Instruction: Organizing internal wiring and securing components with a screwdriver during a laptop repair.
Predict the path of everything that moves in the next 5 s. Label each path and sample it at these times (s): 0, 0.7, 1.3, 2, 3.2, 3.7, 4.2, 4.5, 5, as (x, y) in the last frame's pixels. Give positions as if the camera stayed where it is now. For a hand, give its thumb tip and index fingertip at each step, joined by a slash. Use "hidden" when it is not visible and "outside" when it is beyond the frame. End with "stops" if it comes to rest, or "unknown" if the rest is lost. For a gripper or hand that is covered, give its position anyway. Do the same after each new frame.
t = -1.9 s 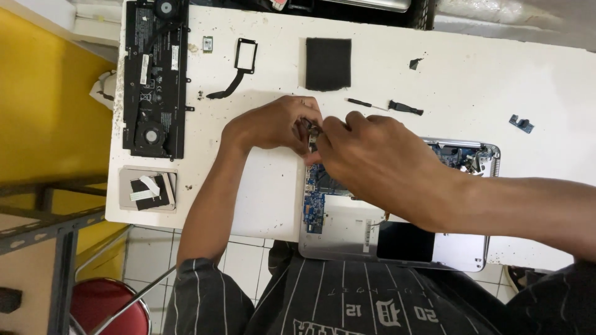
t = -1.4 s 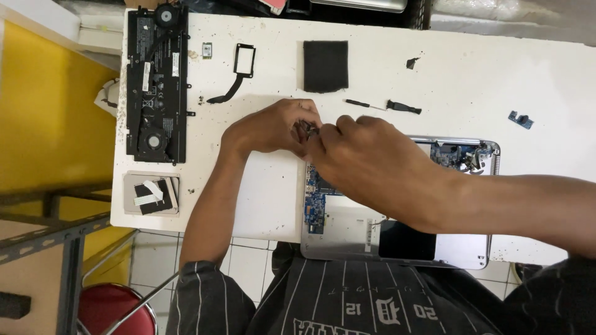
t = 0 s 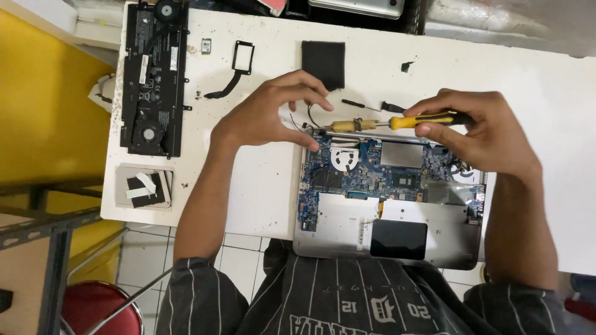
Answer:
yellow and black screwdriver: (391, 123) (391, 121) (399, 111) (485, 103) (456, 132) (464, 154) (450, 160) (449, 162) (444, 167)
black heat pipe with rectangular bracket: (237, 74) (237, 74) (237, 74) (237, 74) (251, 57) (408, 163) (393, 169) stops
left hand: (318, 149)/(331, 112) (350, 122)/(352, 113) (360, 130)/(363, 90) (355, 135)/(350, 129) (254, 60)/(247, 58) (420, 176)/(413, 177) (383, 196)/(392, 169) (384, 199)/(389, 169) (387, 199)/(392, 172)
right hand: (417, 134)/(409, 111) (402, 136)/(403, 114) (415, 122)/(411, 109) (456, 104)/(449, 102) (439, 141)/(439, 154) (431, 176)/(440, 190) (426, 184)/(429, 188) (431, 180)/(433, 173) (431, 180)/(431, 179)

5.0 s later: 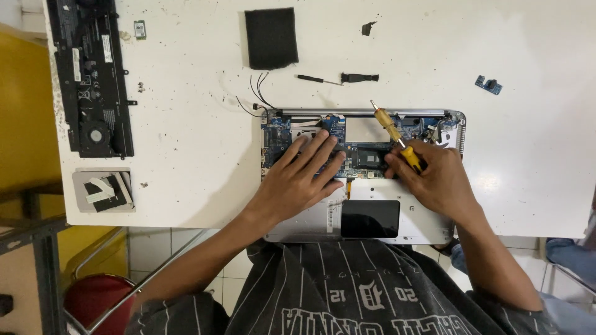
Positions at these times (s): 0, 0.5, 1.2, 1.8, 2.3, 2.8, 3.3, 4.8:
yellow and black screwdriver: (401, 144) (404, 143) (416, 141) (412, 150) (406, 153) (405, 147) (405, 130) (409, 133)
black heat pipe with rectangular bracket: (354, 151) (354, 151) (358, 151) (363, 147) (369, 146) (367, 147) (370, 150) (365, 151)
left hand: (343, 185)/(344, 156) (347, 186)/(349, 159) (352, 199)/(356, 164) (375, 204)/(383, 163) (376, 206)/(388, 165) (384, 218)/(398, 170) (368, 211)/(372, 169) (362, 206)/(373, 167)
right hand: (388, 160)/(389, 159) (387, 160)/(393, 152) (399, 156)/(404, 149) (396, 164)/(400, 155) (399, 163)/(397, 150) (396, 155)/(396, 145) (393, 150)/(402, 144) (396, 155)/(401, 150)

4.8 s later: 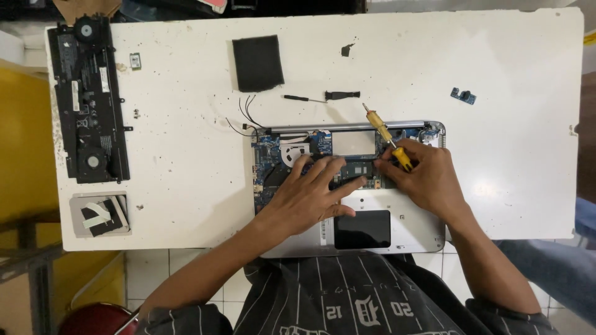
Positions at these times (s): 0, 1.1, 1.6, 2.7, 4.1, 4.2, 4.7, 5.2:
yellow and black screwdriver: (392, 143) (395, 140) (414, 149) (380, 173) (322, 158) (321, 155) (381, 104) (226, 125)
black heat pipe with rectangular bracket: (352, 163) (353, 161) (336, 167) stops
left hand: (352, 215)/(361, 178) (368, 239)/(374, 173) (350, 222)/(351, 164) (266, 144)/(262, 129) (267, 168)/(262, 158) (267, 168)/(262, 153) (225, 101)/(223, 87) (222, 117)/(240, 123)
right hand: (382, 165)/(386, 160) (380, 163)/(385, 157) (415, 166)/(393, 162) (396, 188)/(389, 169) (349, 169)/(351, 150) (342, 162)/(342, 136) (387, 117)/(394, 104) (319, 137)/(299, 123)

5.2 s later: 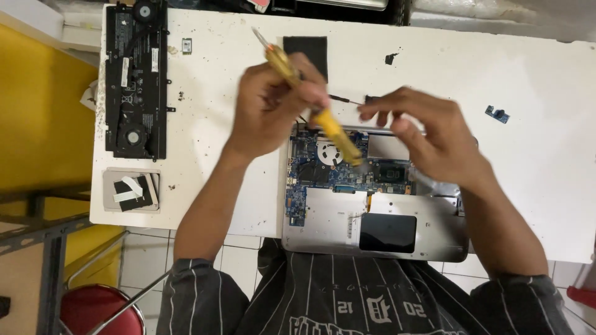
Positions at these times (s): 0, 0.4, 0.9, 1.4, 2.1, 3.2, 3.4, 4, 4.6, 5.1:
yellow and black screwdriver: (313, 104) (234, 140) (254, 160) (258, 165) (270, 163) stops
small black brush: (372, 100) (380, 100) (328, 147) (302, 143) (306, 166) (293, 223) hidden hidden hidden hidden
left hand: (315, 95)/(323, 105) (246, 110)/(235, 134) (263, 139)/(251, 135) (265, 149)/(253, 143) (268, 152)/(257, 145) (275, 157)/(262, 150) stops
right hand: (394, 126)/(363, 114) (389, 101)/(388, 96) (313, 155)/(308, 149) (296, 149)/(295, 145) (292, 171)/(292, 171) (283, 230)/(295, 228) (273, 214)/(289, 213) (288, 198)/(304, 198) (292, 206)/(305, 206) (298, 229)/(304, 229)

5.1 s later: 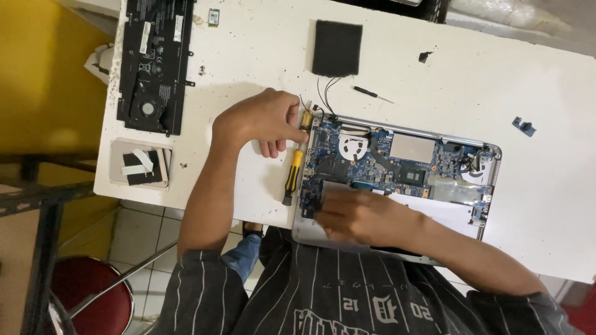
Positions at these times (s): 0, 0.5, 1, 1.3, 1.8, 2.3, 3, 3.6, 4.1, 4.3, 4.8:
yellow and black screwdriver: (299, 151) (290, 145) (285, 141) (279, 138) (280, 118) (295, 92) (289, 89) (277, 99) (281, 97) (280, 99) (281, 105)
small black brush: hidden (324, 180) (327, 183) (306, 230) hidden hidden hidden hidden hidden hidden hidden
left hand: (306, 146)/(291, 137) (309, 138)/(289, 133) (301, 128)/(286, 133) (297, 120)/(289, 126) (299, 95)/(309, 102) (317, 88)/(326, 84) (317, 83)/(321, 82) (305, 94)/(309, 95) (310, 93)/(307, 99) (312, 92)/(307, 100) (312, 101)/(309, 104)
right hand: (321, 224)/(326, 225) (324, 194)/(331, 199) (324, 185)/(328, 187) (300, 231)/(304, 232) (317, 197)/(318, 199) (337, 134)/(337, 134) (313, 130)/(316, 129) (301, 156)/(300, 155) (308, 170)/(312, 164) (300, 164)/(303, 157) (309, 188)/(308, 180)

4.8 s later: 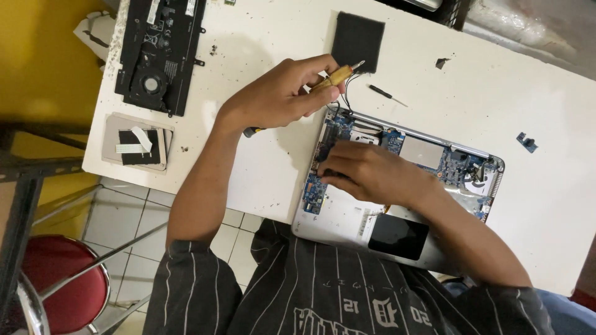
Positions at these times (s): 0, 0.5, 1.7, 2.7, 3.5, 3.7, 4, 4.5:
yellow and black screwdriver: (305, 93) (328, 115) (397, 117) (405, 115) (438, 49) (428, 95) (405, 103) (399, 103)
black heat pipe with rectangular bracket: (403, 169) (403, 169) (403, 169) (407, 168) (429, 101) stops
small black brush: hidden (360, 166) (425, 148) (483, 132) (440, 174) (428, 153) (404, 169) hidden
left hand: (340, 93)/(335, 96) (357, 125)/(362, 115) (394, 142)/(395, 113) (392, 142)/(407, 109) (420, 87)/(436, 57) (412, 134)/(421, 112) (391, 138)/(397, 118) (385, 138)/(391, 115)
right hand: (321, 183)/(320, 175) (355, 169)/(351, 165) (421, 152)/(418, 143) (475, 130)/(471, 125) (429, 188)/(420, 179) (423, 161)/(419, 154) (398, 175)/(394, 169) (361, 179)/(357, 172)

